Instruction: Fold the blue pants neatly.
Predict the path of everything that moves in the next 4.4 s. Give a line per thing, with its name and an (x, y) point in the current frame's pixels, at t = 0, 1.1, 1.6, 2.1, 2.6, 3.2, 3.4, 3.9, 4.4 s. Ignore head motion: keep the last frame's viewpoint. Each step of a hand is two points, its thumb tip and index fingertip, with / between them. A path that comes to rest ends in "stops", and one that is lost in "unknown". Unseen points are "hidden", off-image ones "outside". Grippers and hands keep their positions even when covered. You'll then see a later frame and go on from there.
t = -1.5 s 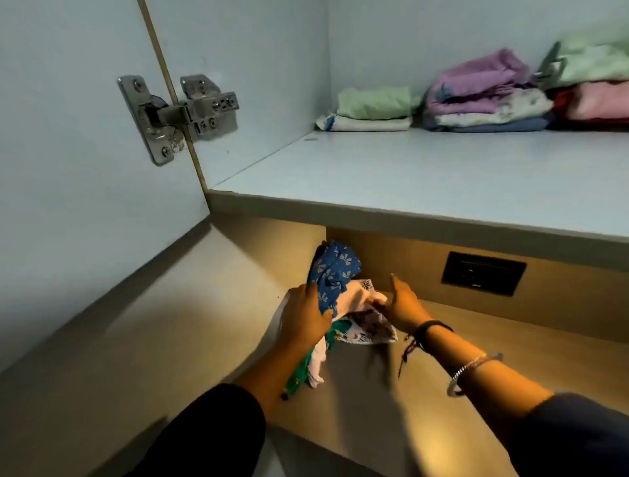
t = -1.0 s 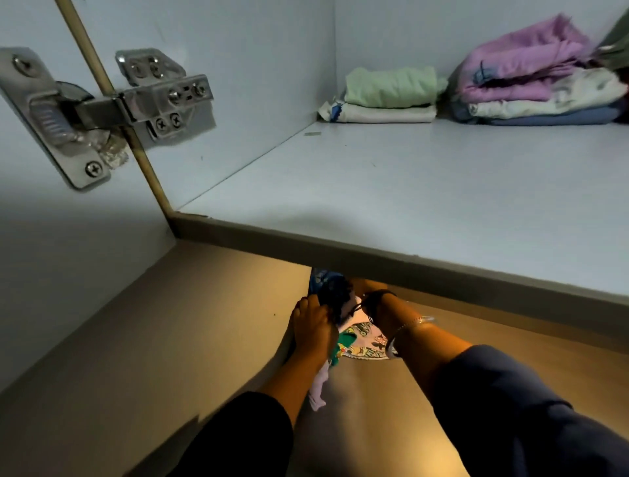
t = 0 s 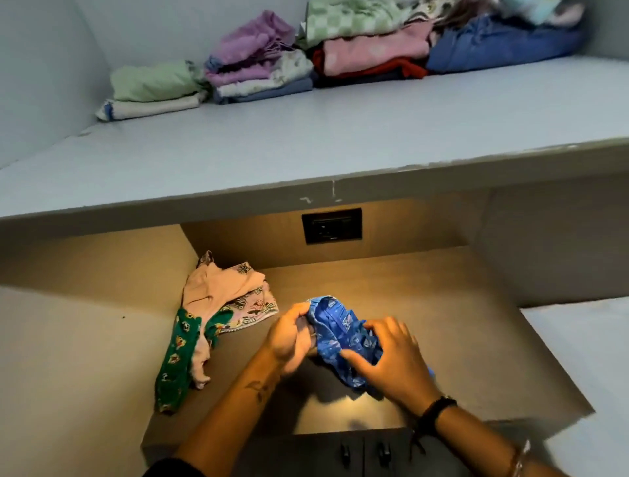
blue bow-print pants: (344, 339) (327, 327) (306, 350) (323, 353) (355, 351) (361, 356) (363, 364) (356, 390) (355, 383)
left hand: (309, 308)/(331, 307) (283, 289)/(289, 289) (250, 328)/(257, 338) (270, 367)/(270, 367) (292, 380)/(293, 381) (297, 386)/(288, 383) (293, 384)/(287, 383) (297, 408)/(281, 407) (288, 335)/(284, 343)
right hand: (343, 351)/(362, 329) (349, 344)/(360, 351) (356, 347)/(355, 344) (405, 355)/(409, 353) (507, 322)/(490, 301) (460, 365)/(465, 336) (499, 359)/(490, 349) (469, 376)/(479, 376) (437, 299)/(443, 305)

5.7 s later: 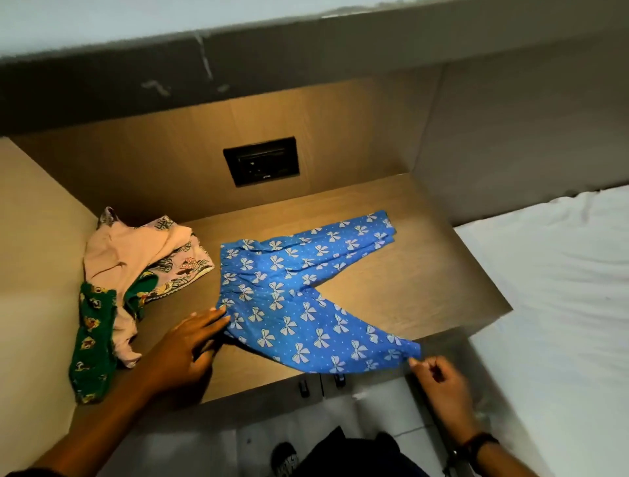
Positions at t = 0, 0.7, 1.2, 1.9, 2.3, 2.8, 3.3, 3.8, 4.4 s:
blue bow-print pants: (297, 297) (295, 304) (291, 291) (297, 271) (295, 265) (294, 264) (294, 267) (299, 262) (300, 260)
left hand: (213, 351)/(228, 319) (212, 336)/(220, 331) (200, 313)/(204, 304) (221, 278)/(197, 270) (200, 268)/(182, 268) (211, 300)/(210, 308) (228, 274)/(192, 266) (227, 287)/(218, 295) (235, 237)/(233, 241)
right hand: (414, 359)/(424, 375) (396, 350)/(394, 343) (400, 246)/(402, 251) (353, 211)/(366, 197) (332, 252)/(336, 226) (338, 251)/(339, 228) (300, 268)/(297, 237) (278, 309)/(273, 267) (291, 309)/(297, 263)

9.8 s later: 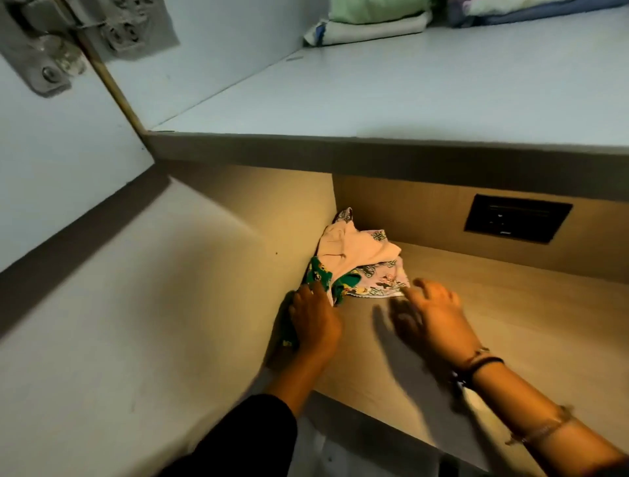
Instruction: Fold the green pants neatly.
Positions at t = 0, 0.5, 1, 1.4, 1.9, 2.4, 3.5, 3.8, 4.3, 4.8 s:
green cartoon-print pants: (316, 278) (311, 286) (346, 272) (412, 280) (482, 290) (504, 322) (564, 383) (588, 410) (571, 356) (530, 357)
left hand: (334, 307)/(314, 284) (322, 305)/(309, 309) (330, 301)/(324, 280) (384, 242)/(388, 217) (438, 227)/(444, 232) (470, 267)/(460, 276) (534, 274)/(535, 268) (608, 264)/(606, 266) (582, 256)/(597, 268) (570, 277)/(543, 283)
right hand: (401, 317)/(403, 291) (330, 300)/(322, 293) (374, 249)/(367, 242) (471, 217)/(480, 218) (554, 223)/(554, 221) (578, 276)/(586, 281) outside (626, 307)/(606, 293) (595, 281)/(575, 262) (568, 294)/(540, 242)

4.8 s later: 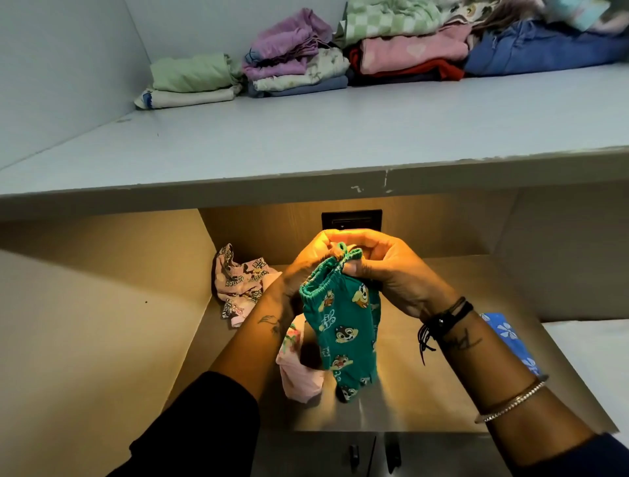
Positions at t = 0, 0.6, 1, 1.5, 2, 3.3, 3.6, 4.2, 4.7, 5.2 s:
green cartoon-print pants: (344, 320) (335, 308) (328, 309) (342, 334) (340, 356) (403, 349) (432, 359) (415, 361) (407, 362) (433, 376)
left hand: (353, 257)/(337, 265) (348, 254)/(346, 249) (297, 225)/(298, 223) (274, 304)/(276, 298) (285, 335)/(285, 334) (435, 327)/(422, 335) (406, 319)/(414, 326) (373, 330)/(372, 338) (394, 317)/(390, 326) (434, 315)/(439, 329)
right hand: (347, 268)/(332, 238) (344, 260)/(331, 251) (353, 341)/(337, 327) (406, 336)/(402, 333) (382, 340)/(390, 307) (380, 422)/(395, 392) (412, 411)/(420, 410) (381, 431)/(380, 394) (415, 387)/(408, 376) (447, 407)/(443, 406)

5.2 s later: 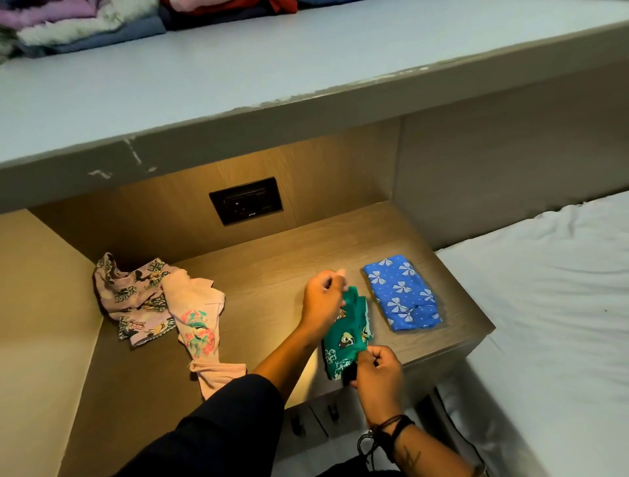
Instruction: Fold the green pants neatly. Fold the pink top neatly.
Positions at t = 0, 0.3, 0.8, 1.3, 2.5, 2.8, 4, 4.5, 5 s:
green cartoon-print pants: (347, 332) (349, 334) (355, 327) (352, 335) (401, 288) (398, 285) (399, 292) stops
light pink top: (199, 329) (199, 329) (199, 329) (199, 329) (199, 329) (199, 329) (239, 293) (257, 331) (238, 345)
left hand: (339, 275)/(345, 286) (353, 306)/(334, 293) (356, 305)/(326, 290) (344, 326)/(337, 331) (394, 296)/(381, 287) (349, 289)/(348, 286) (197, 262)/(197, 266) (232, 294)/(216, 249) (226, 299)/(212, 302)
right hand: (364, 356)/(359, 357) (367, 357)/(368, 363) (350, 398)/(352, 360) (353, 325)/(361, 332) (410, 285)/(410, 266) (405, 275)/(410, 254) (279, 241)/(260, 234) (242, 287)/(240, 284) (235, 338)/(238, 298)

